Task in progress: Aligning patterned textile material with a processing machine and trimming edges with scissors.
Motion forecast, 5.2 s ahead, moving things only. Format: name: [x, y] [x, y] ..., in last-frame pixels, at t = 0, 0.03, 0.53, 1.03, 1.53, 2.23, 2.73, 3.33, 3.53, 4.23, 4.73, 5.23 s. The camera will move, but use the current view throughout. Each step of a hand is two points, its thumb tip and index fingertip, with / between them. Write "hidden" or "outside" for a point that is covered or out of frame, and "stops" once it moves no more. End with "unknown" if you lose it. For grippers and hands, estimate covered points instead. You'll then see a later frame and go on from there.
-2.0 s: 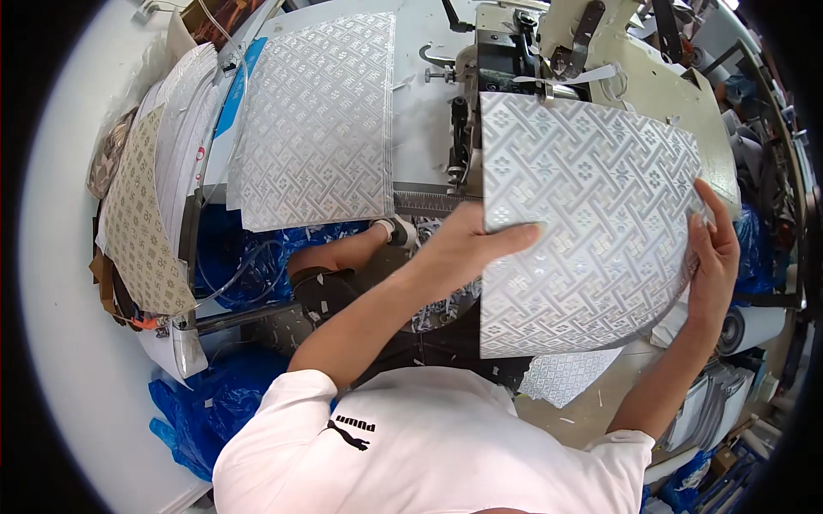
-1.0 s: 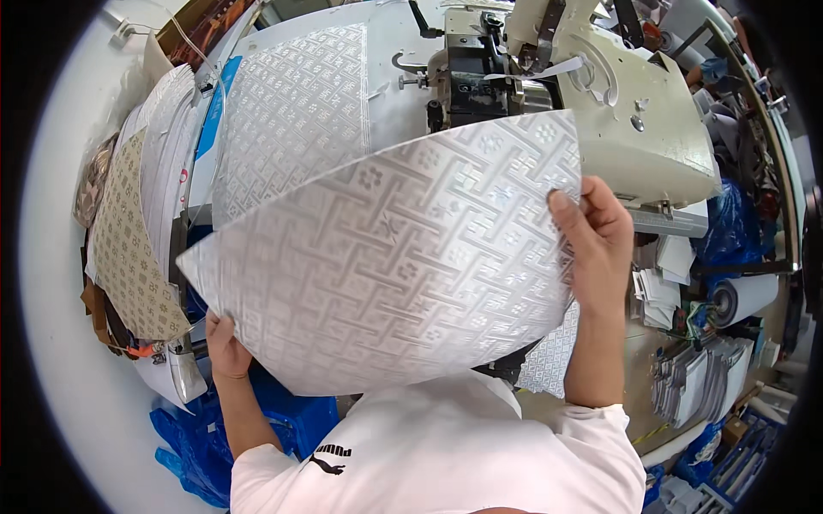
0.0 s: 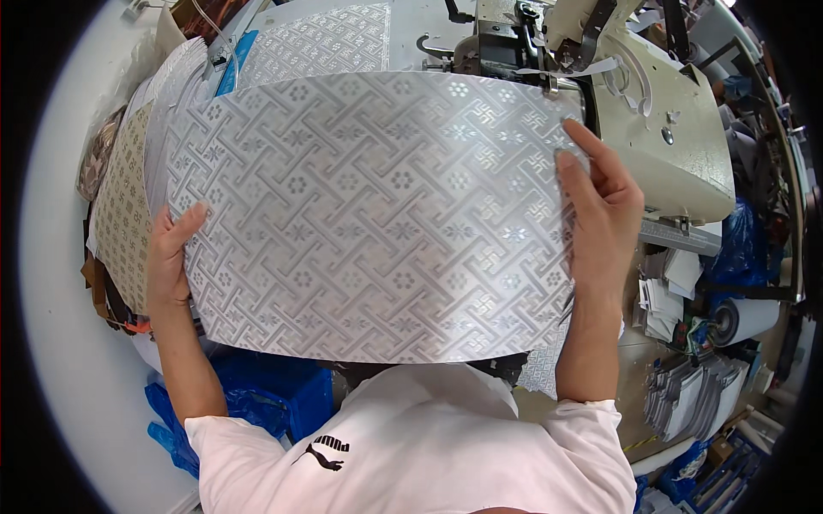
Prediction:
silver patterned fabric sheet: [373, 216] [383, 219] [546, 224] [653, 248] [471, 310] [378, 228] [391, 211] [448, 205] [519, 210] [698, 305] [650, 360] [570, 340]
silver patterned fabric sheet: [319, 45] [319, 45] [319, 45] [319, 45] [319, 45] [319, 45] [319, 45] [319, 45] [319, 45] [319, 45] [319, 45] [291, 96]
left hand: [202, 205]/[214, 182] [210, 203]/[221, 180] [414, 191]/[416, 170] [617, 214]/[617, 201] [336, 339]/[346, 294] [274, 231]/[283, 214] [285, 218]/[296, 202] [335, 215]/[344, 203] [426, 224]/[431, 217] [602, 340]/[634, 317] [345, 209]/[357, 168] [286, 184]/[284, 163]
right hand: [564, 157]/[566, 132] [577, 159]/[579, 134] [713, 197]/[711, 178] [779, 234]/[788, 220] [533, 316]/[525, 254] [494, 181]/[503, 136] [506, 166]/[512, 129] [565, 163]/[566, 132] [628, 174]/[627, 145] [728, 297]/[741, 258] [637, 421]/[640, 420] [578, 348]/[577, 344]

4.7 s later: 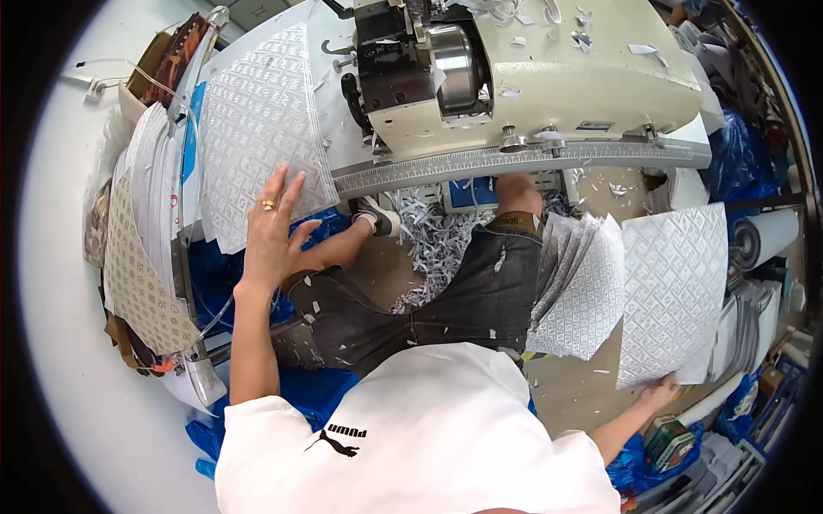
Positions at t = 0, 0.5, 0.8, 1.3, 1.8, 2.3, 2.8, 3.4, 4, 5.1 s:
silver patterned fabric sheet: [671, 296] [581, 293] [590, 279] stops
silver patterned fabric sheet: [267, 135] [237, 126] [296, 221] [348, 237] [351, 208] [359, 193] [523, 142] [608, 211] [333, 241] [367, 204]
left hand: [300, 217]/[296, 178] [245, 210]/[238, 193] [321, 341]/[322, 330] [252, 278]/[217, 260] [238, 231]/[246, 202] [238, 204]/[250, 181] [424, 166]/[439, 156] [473, 272]/[488, 237] [198, 298]/[197, 271] [200, 221]/[205, 198]
right hand: [671, 364]/[675, 362] [591, 299]/[590, 296] [452, 232]/[436, 222] [409, 225]/[390, 204] [424, 153]/[430, 108] [440, 119]/[442, 86] [636, 100]/[631, 71] [652, 191]/[638, 133] [449, 161]/[450, 133] [534, 105]/[535, 75]

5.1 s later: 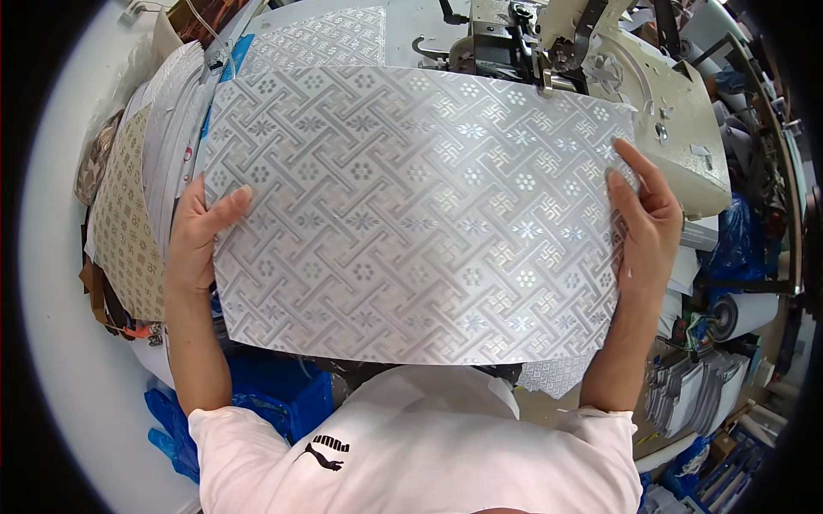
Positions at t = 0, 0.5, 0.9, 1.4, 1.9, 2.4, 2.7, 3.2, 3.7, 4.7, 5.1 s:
silver patterned fabric sheet: [418, 216] [578, 221] [663, 239] [449, 290] [389, 228] [394, 197] [394, 196] [528, 207] [670, 271] [586, 344] [586, 344]
silver patterned fabric sheet: [315, 41] [315, 41] [315, 41] [315, 41] [315, 41] [315, 41] [315, 41] [315, 41] [315, 41] [315, 41] [263, 127]
left hand: [241, 189]/[246, 162] [464, 195]/[467, 182] [609, 223]/[611, 205] [329, 348]/[345, 287] [293, 229]/[299, 204] [297, 188]/[301, 173] [300, 183]/[305, 169] [458, 194]/[467, 184] [620, 280]/[621, 254] [293, 196]/[306, 177] [250, 250]/[249, 235]
right hand: [611, 175]/[614, 146] [726, 208]/[726, 185] [784, 231]/[791, 216] [556, 291]/[555, 263] [500, 197]/[514, 147] [515, 171]/[524, 134] [520, 172]/[529, 134] [639, 182]/[643, 150] [739, 223]/[768, 192] [569, 388]/[571, 390] [521, 297]/[513, 287]

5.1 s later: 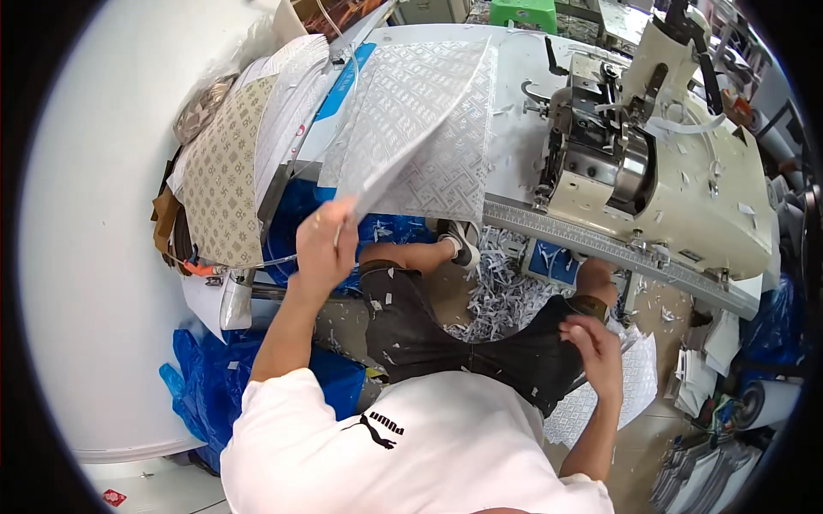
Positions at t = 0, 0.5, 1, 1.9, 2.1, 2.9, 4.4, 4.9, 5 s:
silver patterned fabric sheet: [405, 116] [448, 210] [495, 237] [564, 216] [620, 233] [623, 293] [536, 229] [664, 259] [694, 266]
left hand: [355, 219]/[357, 206] [381, 275]/[358, 240] [420, 196]/[427, 179] [481, 194]/[490, 191] [557, 214]/[565, 217] [479, 320]/[495, 296] [395, 201]/[400, 181] [585, 247]/[594, 234] [617, 259]/[625, 242]
right hand: [576, 329]/[571, 320] [504, 260]/[512, 224] [588, 218]/[604, 182] [660, 211]/[665, 186] [709, 229]/[714, 204] [669, 317]/[677, 268] [699, 217]/[701, 197] [788, 255]/[789, 236] [802, 264]/[804, 248]

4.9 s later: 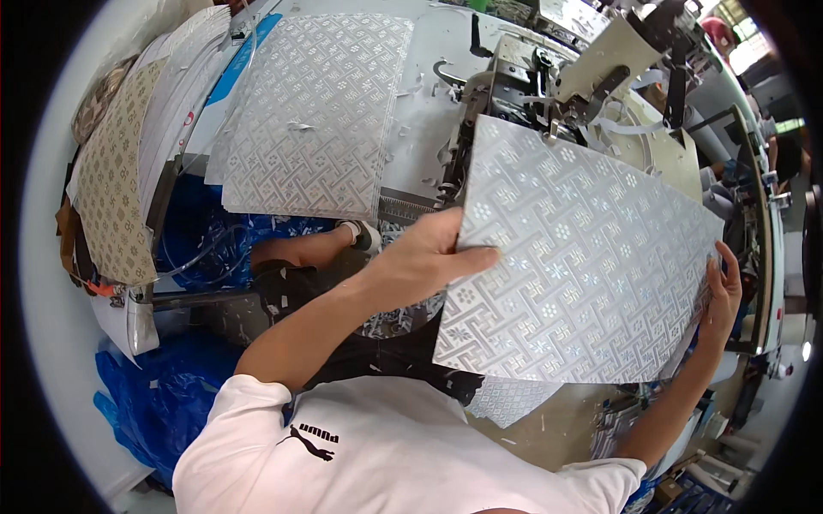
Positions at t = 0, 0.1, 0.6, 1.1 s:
silver patterned fabric sheet: [581, 260] [612, 266] [516, 332] [382, 229]
left hand: [499, 260]/[509, 241] [534, 270]/[542, 249] [426, 368]/[457, 315] [285, 234]/[287, 200]
right hand: [714, 262]/[717, 244] [729, 270]/[733, 256] [582, 323]/[581, 262] [481, 215]/[496, 176]

